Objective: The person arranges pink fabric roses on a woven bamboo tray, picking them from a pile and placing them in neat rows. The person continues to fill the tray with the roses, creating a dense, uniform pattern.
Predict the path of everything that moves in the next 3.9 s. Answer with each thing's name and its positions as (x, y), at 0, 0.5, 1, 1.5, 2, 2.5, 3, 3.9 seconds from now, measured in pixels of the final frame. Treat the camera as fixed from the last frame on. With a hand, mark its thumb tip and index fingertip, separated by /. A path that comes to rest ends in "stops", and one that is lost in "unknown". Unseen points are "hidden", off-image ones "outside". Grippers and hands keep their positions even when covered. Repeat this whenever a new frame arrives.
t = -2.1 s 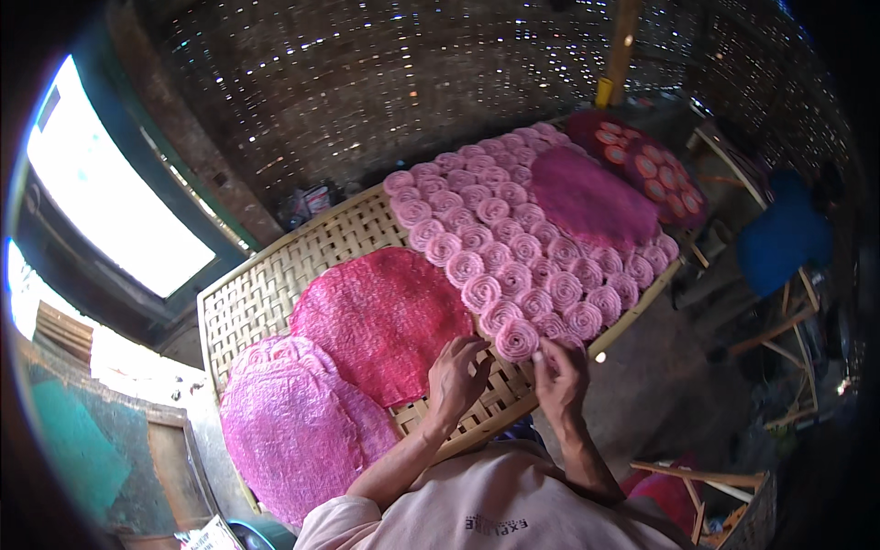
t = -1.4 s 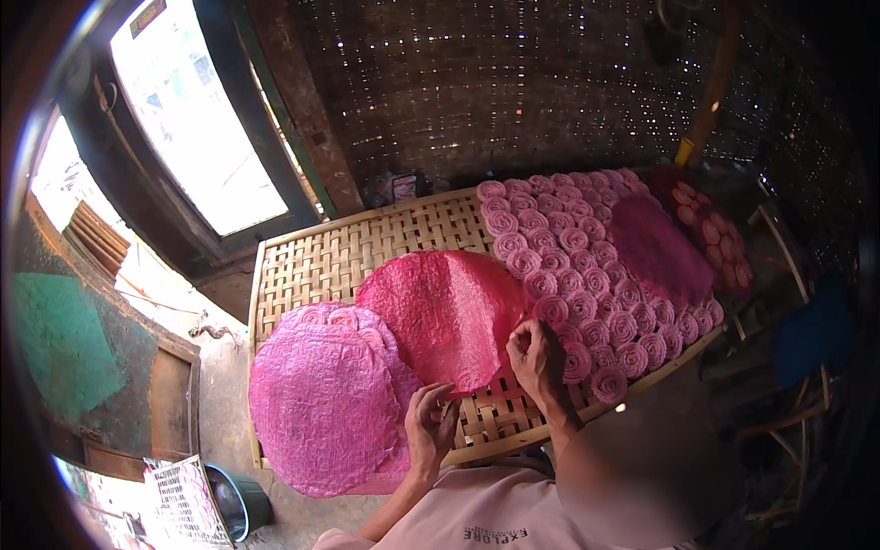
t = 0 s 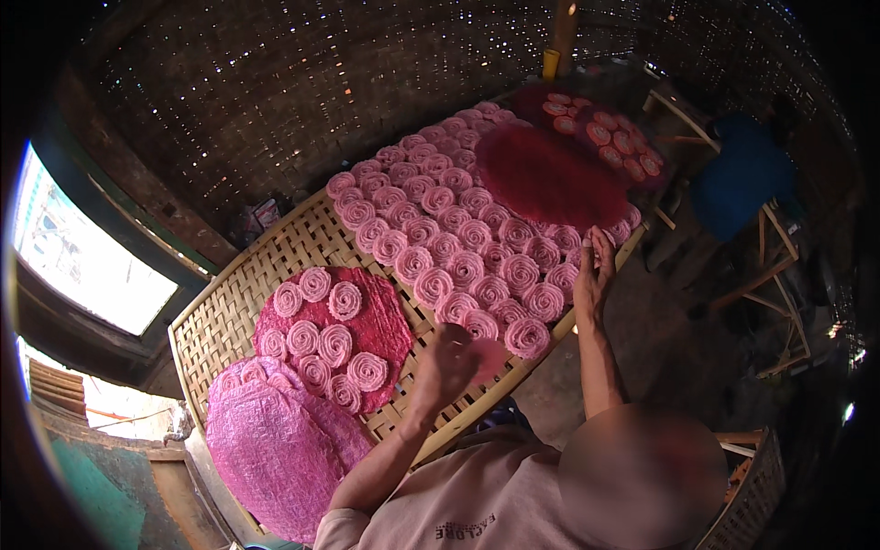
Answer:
pink rose: (345, 300) (337, 301) (328, 298) (302, 193) (241, 164) stops
pink rose: (315, 283) (315, 283) (308, 285) (302, 287) (311, 270) (319, 223) (298, 220) hidden
pink rose: (287, 298) (287, 298) (287, 298) (296, 294) (304, 291) (312, 287) (305, 288) (278, 239)
left hand: (476, 352)/(465, 338) (380, 320)/(368, 304) (322, 287)/(314, 274) (309, 282)/(290, 270) (302, 280)/(291, 266) (307, 292)/(299, 271) (308, 295)/(292, 279) (285, 343)/(273, 325)
right hand: (587, 242)/(595, 227) (449, 308)/(447, 289) (350, 303)/(349, 289) (320, 204)/(313, 195) (311, 273)/(304, 267) (315, 226)/(314, 224) (301, 214)/(297, 213) (274, 239)/(271, 235)

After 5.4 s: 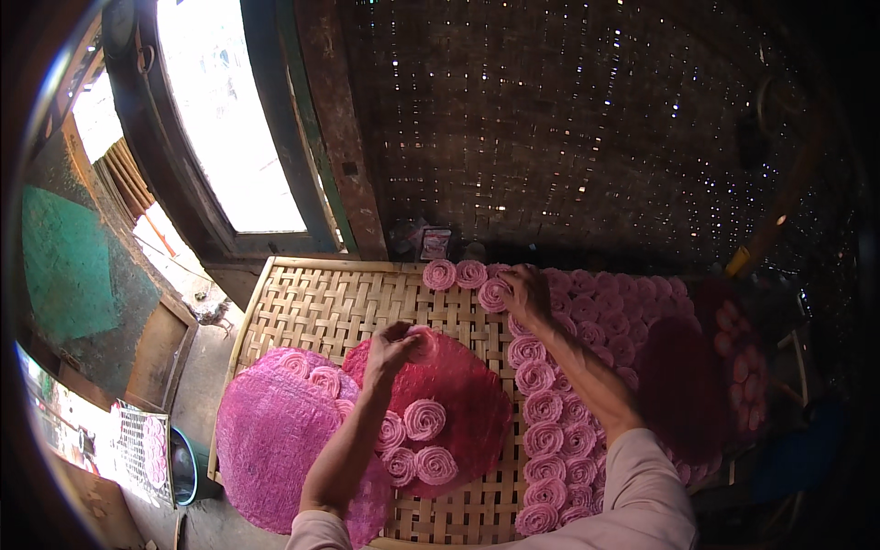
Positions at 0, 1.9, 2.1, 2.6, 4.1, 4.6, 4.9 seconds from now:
pink rose: (415, 344) hidden (468, 295) stops
pink rose: (425, 419) (440, 303) stops
pink rose: (436, 465) (396, 377) (417, 363) (490, 320) stops
pink rose: (389, 430) (389, 430) (389, 430) (391, 432) (462, 321) stops
pink rose: (397, 466) (397, 466) (397, 466) (397, 466) (390, 417) (394, 423) (417, 423)
left hand: (420, 336)/(419, 328) (392, 368)/(382, 360) (406, 361)/(399, 348) (386, 434)/(397, 416) (398, 408)/(398, 383) (375, 430)/(377, 400) (372, 436)/(369, 405)
right hand: (495, 291)/(500, 277) (441, 292)/(443, 278) (420, 360)/(416, 355) (461, 363)/(467, 345) (396, 417)/(407, 397) (401, 419)/(405, 410) (423, 414)/(425, 409)

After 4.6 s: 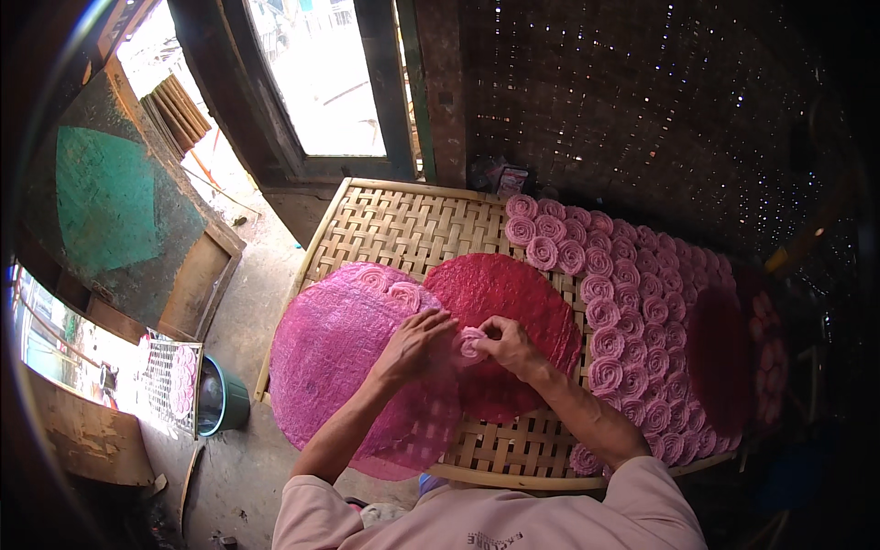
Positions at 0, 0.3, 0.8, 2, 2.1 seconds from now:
pink rose: (472, 342) (492, 345) (506, 355) (486, 209) (486, 209)
left hand: (448, 351)/(455, 319) (442, 358)/(444, 326) (456, 354)/(461, 321) (386, 433)/(375, 408) (391, 430)/(382, 405)
right hand: (475, 342)/(478, 334) (496, 339)/(497, 335) (516, 351)/(512, 345) (517, 285)/(537, 260) (523, 292)/(545, 266)

